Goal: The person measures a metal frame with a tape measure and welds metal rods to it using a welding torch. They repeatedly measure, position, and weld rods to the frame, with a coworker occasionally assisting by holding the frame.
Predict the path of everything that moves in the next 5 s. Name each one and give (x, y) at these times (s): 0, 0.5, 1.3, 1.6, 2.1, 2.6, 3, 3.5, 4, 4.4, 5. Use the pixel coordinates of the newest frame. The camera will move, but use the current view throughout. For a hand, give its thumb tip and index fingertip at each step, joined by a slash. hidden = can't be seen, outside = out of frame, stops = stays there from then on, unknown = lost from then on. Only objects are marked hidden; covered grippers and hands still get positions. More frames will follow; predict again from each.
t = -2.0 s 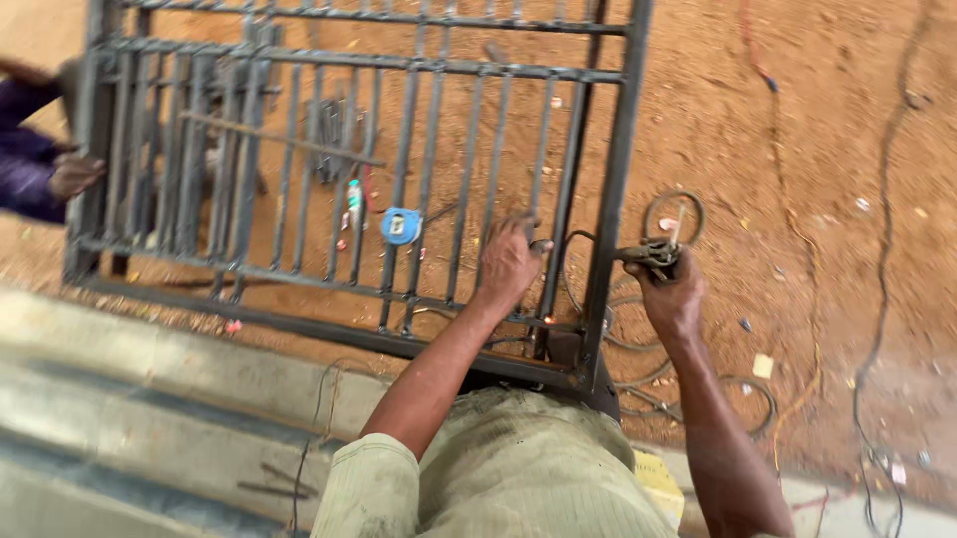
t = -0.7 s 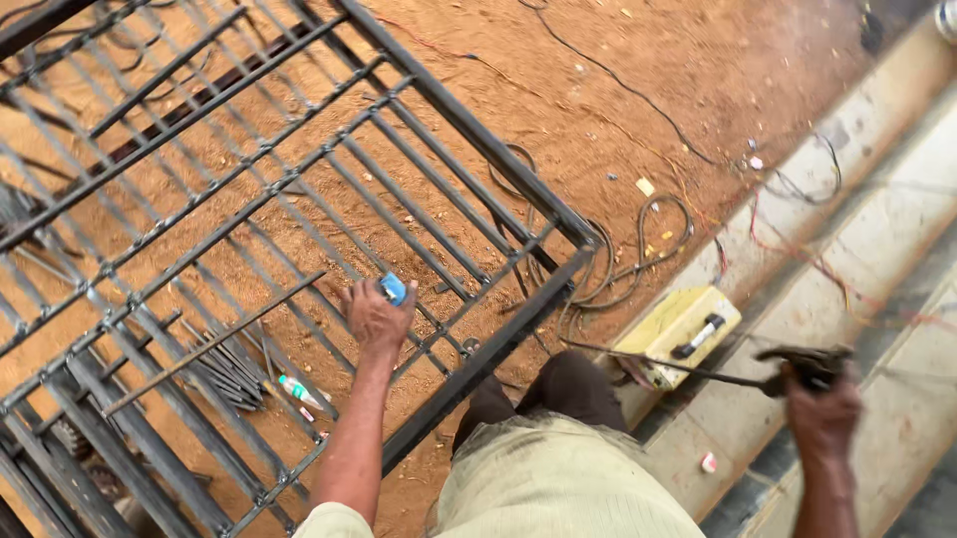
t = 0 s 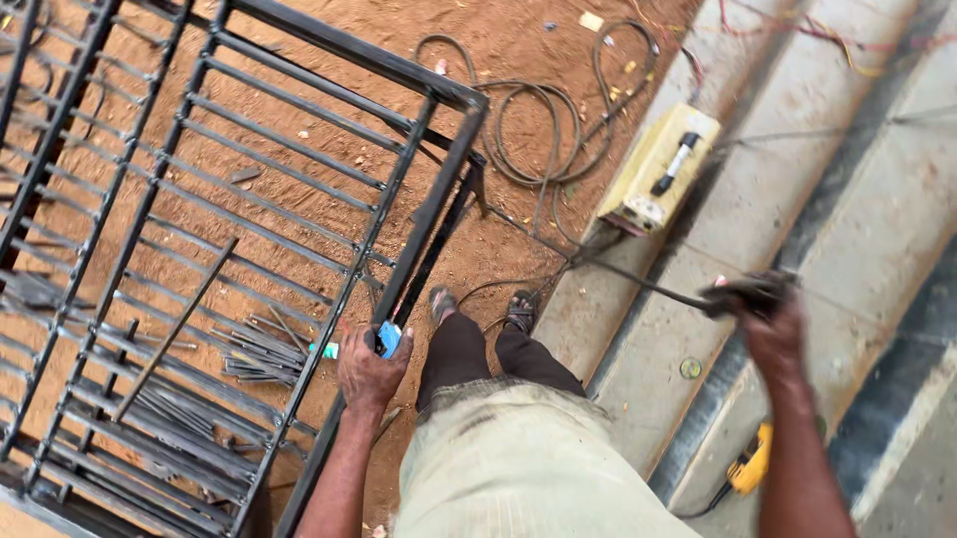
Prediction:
blue tape measure: (389, 338) (371, 408) (342, 481) (361, 441) (379, 408) (318, 475) (279, 498) (278, 475) (253, 496) (268, 497) (268, 497)
black welding torch with cable: (752, 296) (837, 487) (495, 166) (482, 166) (506, 161) (490, 178) stops
brownish metal rod: (175, 329) (175, 329) (175, 329) (175, 329) (175, 329) (175, 329) (175, 329) (175, 329) (198, 361) (207, 360) (236, 348)
left hand: (410, 333)/(379, 331) (390, 412)/(366, 397) (353, 469)/(328, 477) (370, 429)/(344, 435) (386, 399)/(357, 406) (324, 471)/(286, 491) (286, 494)/(247, 512) (281, 474)/(234, 482) (254, 486)/(230, 499) (224, 385)/(226, 381) (262, 330)/(261, 328)
right hand: (731, 303)/(747, 289) (773, 454)/(819, 448) (471, 183)/(494, 164) (467, 187)/(478, 151) (493, 184)/(518, 138) (331, 345)/(310, 334) (277, 421)/(260, 414) (279, 371)/(257, 360) (239, 302)/(243, 292) (289, 349)/(303, 349) (300, 361)/(308, 362)

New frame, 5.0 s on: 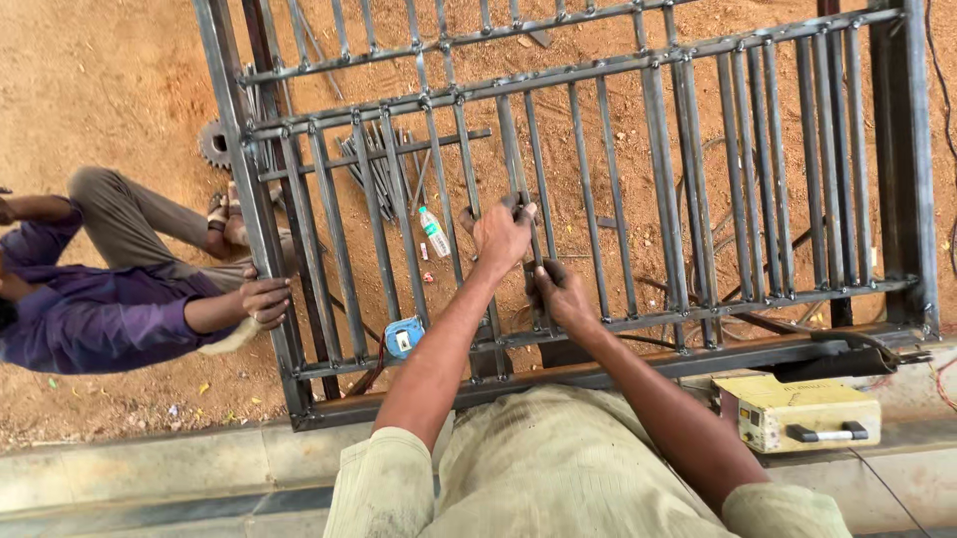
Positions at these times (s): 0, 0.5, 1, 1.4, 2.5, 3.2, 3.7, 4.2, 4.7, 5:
left hand: (532, 210)/(523, 202) (524, 201)/(515, 195) (527, 194)/(517, 191) (525, 191)/(519, 187) (531, 194)/(521, 203) (529, 196)/(523, 201) (528, 199)/(520, 200) (533, 190)/(526, 195) stops
right hand: (536, 269)/(529, 271) (534, 286)/(526, 280) (532, 292)/(533, 276) (530, 288)/(532, 273) (531, 280)/(532, 273) (535, 287)/(540, 269) (534, 290)/(540, 270) (536, 286)/(537, 270) (531, 284)/(534, 270) (531, 298)/(538, 277)

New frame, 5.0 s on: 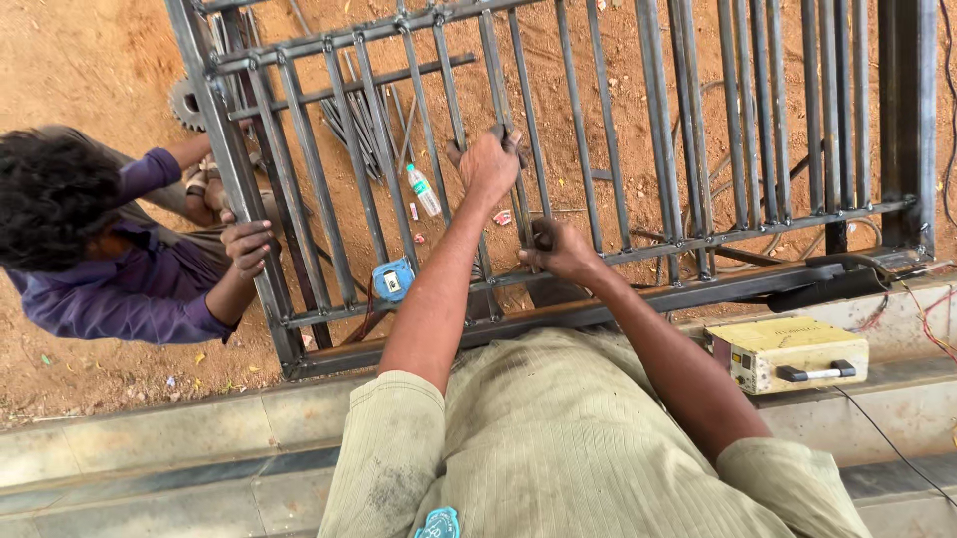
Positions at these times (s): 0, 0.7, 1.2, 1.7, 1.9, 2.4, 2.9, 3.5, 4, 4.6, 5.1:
brownish metal rod: (507, 142) (506, 138) (503, 138) (506, 141) (503, 142) (513, 143) (517, 146) (472, 139) (373, 171) (392, 185) (392, 185)
left hand: (517, 133)/(510, 137) (515, 137)/(511, 143) (512, 141)/(509, 142) (512, 135)/(508, 138) (509, 135)/(501, 144) (529, 134)/(527, 144) (535, 132)/(529, 150) (495, 136)/(496, 140) (404, 153)/(418, 167) (176, 190)/(232, 172) (79, 122)/(186, 95)
right hand: (521, 253)/(528, 231) (522, 255)/(524, 235) (522, 254)/(526, 230) (519, 247)/(521, 230) (517, 247)/(521, 227) (535, 234)/(545, 215) (542, 234)/(549, 217) (542, 221)/(542, 209) (502, 166)/(497, 154) (646, 198)/(647, 176) (642, 235)/(647, 216)

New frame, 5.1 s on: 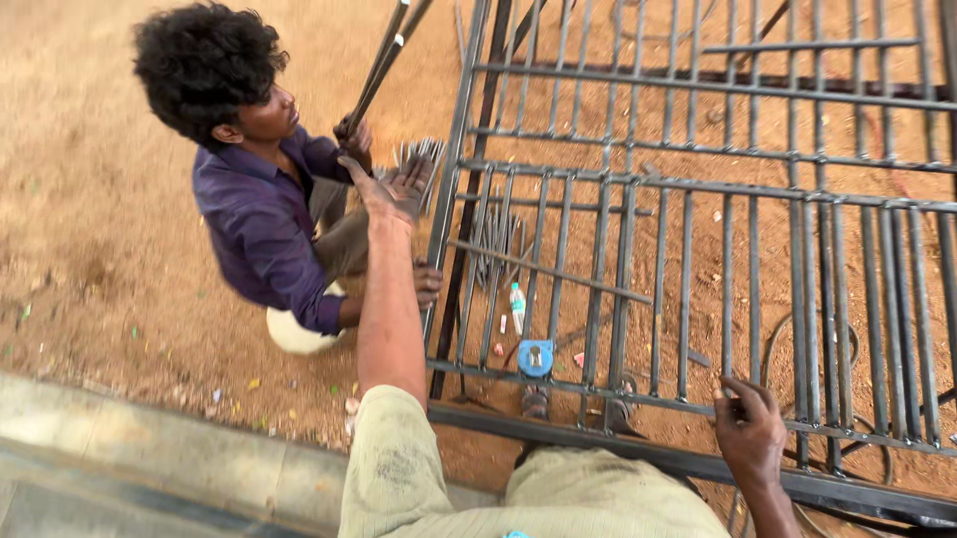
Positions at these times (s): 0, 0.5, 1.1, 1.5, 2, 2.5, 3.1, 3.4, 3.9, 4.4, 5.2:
grey square metal rod: hidden (446, 129) (563, 300) (609, 329) (647, 289) (652, 273) (652, 283) (651, 279) (651, 279) (656, 273) (661, 279)
grey square metal rod: hidden (446, 125) (553, 295) (545, 329) (533, 331) (512, 332) (522, 319) stops
grey square metal rod: hidden (443, 134) (546, 292) (538, 326) (526, 328) (505, 329) (514, 316) (512, 321) (516, 322) stops
left hand: (340, 161)/(395, 170) (381, 98)/(415, 103) (570, 284)/(580, 289) (567, 316)/(568, 319) (550, 326)/(556, 338) (528, 329)/(538, 335) (540, 320)/(541, 331) (537, 321)/(539, 332) (541, 321)/(543, 331) stops
right hand: (718, 399)/(726, 383) (696, 403)/(703, 389) (620, 364)/(608, 343) (590, 357)/(584, 347) (631, 317)/(636, 313) (627, 306)/(631, 305) (631, 307)/(632, 310) (630, 309)/(632, 312) stops

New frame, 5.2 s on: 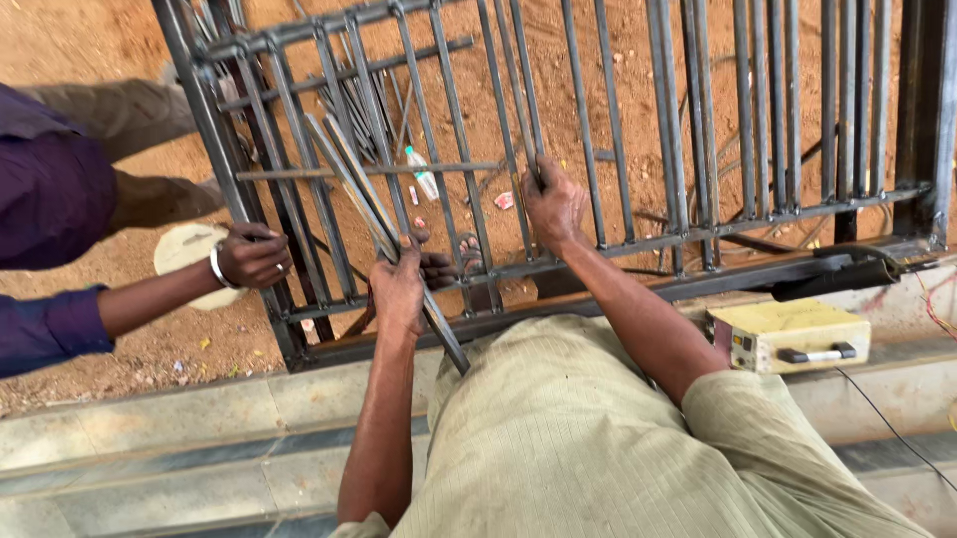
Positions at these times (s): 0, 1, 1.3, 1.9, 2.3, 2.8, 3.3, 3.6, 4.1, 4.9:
grey square metal rod: (535, 127) (518, 145) (439, 236) (381, 213) (381, 207) (358, 206) stops
grey square metal rod: (396, 244) (414, 246) (427, 240) (400, 272) (397, 270) (436, 200) (539, 130) (542, 132) stops
grey square metal rod: (387, 244) (408, 247) (419, 240) (395, 274) (392, 273) (402, 242) (383, 263) (381, 260) (379, 247) (376, 248)
left hand: (411, 238)/(427, 240) (428, 233)/(444, 232) (427, 227)/(454, 218) (392, 256)/(398, 231) (395, 258)/(398, 233) (409, 239)/(417, 218) (392, 252)/(424, 247) stops
right hand: (531, 172)/(533, 169) (523, 189)/(531, 182) (469, 255)/(467, 235) (445, 207)/(426, 197) (437, 206)/(412, 190) (454, 265)/(454, 256) (541, 158)/(547, 155) (540, 157)/(543, 149) (543, 153)/(538, 159) (552, 150)/(539, 151)

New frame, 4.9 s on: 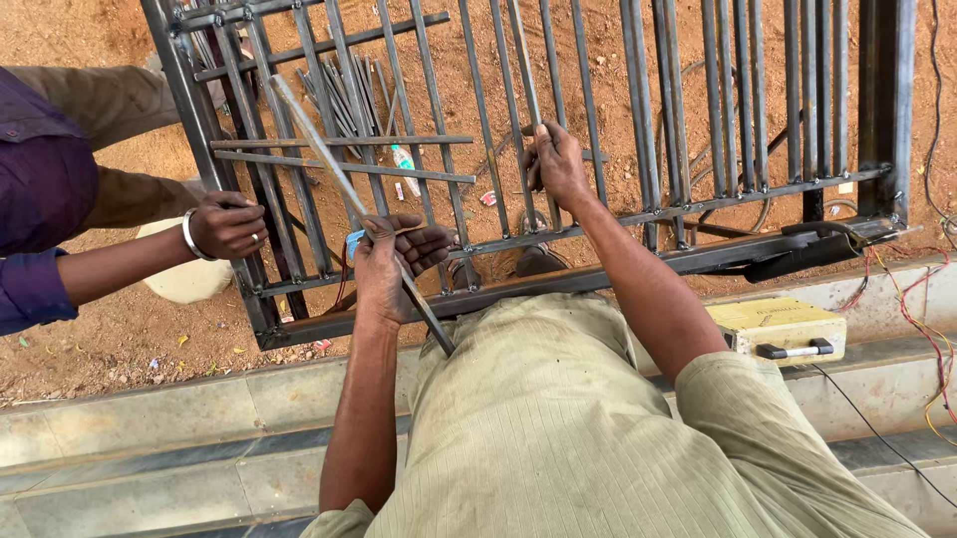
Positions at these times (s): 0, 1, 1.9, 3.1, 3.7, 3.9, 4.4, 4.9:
grey square metal rod: (535, 114) (372, 126) (340, 124) hidden hidden hidden hidden hidden
grey square metal rod: (363, 215) (373, 250) (512, 94) (526, 127) (491, 81) (455, 124) (234, 120) (199, 123)
left hand: (381, 216)/(414, 223) (369, 232)/(399, 237) (537, 100)/(541, 116) (533, 123)/(528, 130) (508, 112)/(506, 120) (445, 103)/(453, 109) (229, 106)/(237, 123) (194, 107)/(192, 127)
right hand: (539, 131)/(526, 133) (401, 130)/(399, 120) (531, 189)/(526, 197) (541, 217)/(545, 190) (532, 209)/(530, 187) (521, 200)/(518, 181) (515, 205)/(511, 193) (519, 211)/(519, 203)

